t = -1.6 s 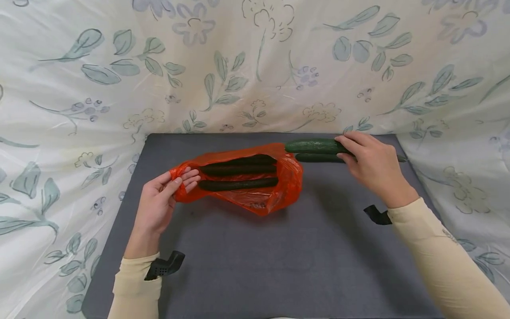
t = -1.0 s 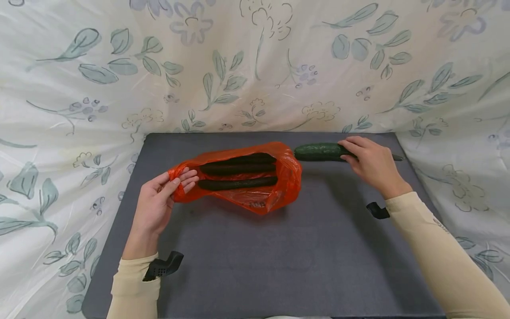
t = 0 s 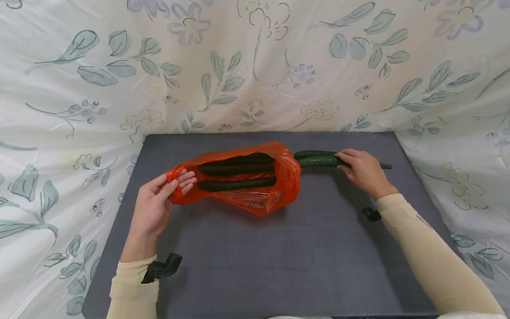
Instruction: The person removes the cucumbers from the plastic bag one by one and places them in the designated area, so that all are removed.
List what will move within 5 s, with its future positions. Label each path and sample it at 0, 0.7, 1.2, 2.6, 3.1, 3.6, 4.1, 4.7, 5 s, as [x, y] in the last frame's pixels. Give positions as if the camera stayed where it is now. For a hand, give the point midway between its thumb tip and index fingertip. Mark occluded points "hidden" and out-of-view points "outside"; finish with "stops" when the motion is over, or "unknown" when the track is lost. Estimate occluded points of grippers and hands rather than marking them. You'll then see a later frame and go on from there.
green cucumber: [339, 161] [335, 165] [333, 164] [333, 165] [332, 165] stops
right hand: [339, 162] [335, 165] [335, 165] [334, 166] [334, 166] [336, 165] [340, 162] [313, 154] [304, 156]

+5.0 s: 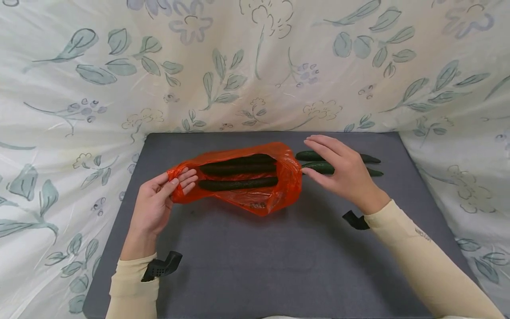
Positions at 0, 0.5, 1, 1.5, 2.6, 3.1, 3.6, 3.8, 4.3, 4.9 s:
right hand: [307, 157] [281, 160] [262, 163] [247, 174] [236, 174] [234, 170] [236, 177] [239, 183] [242, 185] [245, 183]

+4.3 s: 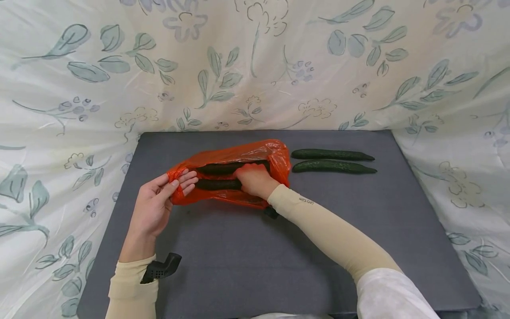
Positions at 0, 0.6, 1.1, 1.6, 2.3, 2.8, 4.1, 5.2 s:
green cucumber: [231, 184] [231, 183] [226, 181] [230, 177] [229, 186] [232, 188] [267, 180] [317, 161]
right hand: [238, 184] [242, 182] [238, 178] [231, 180] [232, 189] [241, 192] [284, 177] [330, 163]

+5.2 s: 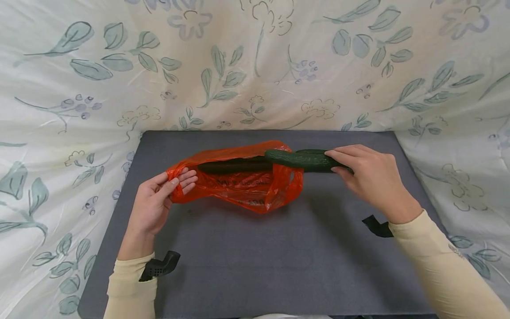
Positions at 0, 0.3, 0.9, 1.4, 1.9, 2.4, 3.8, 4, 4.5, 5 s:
green cucumber: [323, 160] [337, 158] [348, 162] [349, 167] [346, 173] [342, 183] [338, 184] stops
right hand: [333, 162] [346, 159] [357, 162] [358, 168] [354, 176] [348, 184] [345, 185] [345, 185] [345, 185] [340, 178]

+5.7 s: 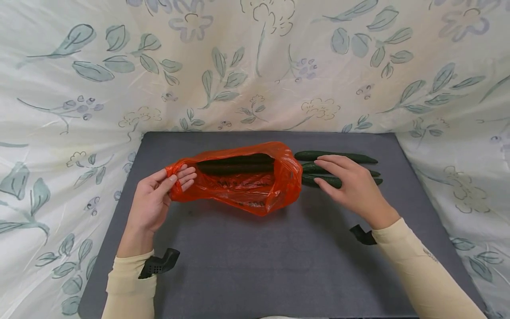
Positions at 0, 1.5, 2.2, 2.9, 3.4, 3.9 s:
right hand: [319, 174] [256, 180] [234, 183] [232, 174] [230, 173] [229, 165]

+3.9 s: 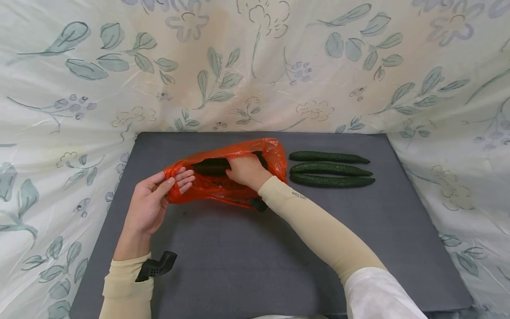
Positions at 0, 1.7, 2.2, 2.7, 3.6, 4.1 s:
green cucumber: [222, 167] [232, 167] [231, 166] [231, 166] [233, 169] [232, 177]
right hand: [225, 165] [238, 164] unknown

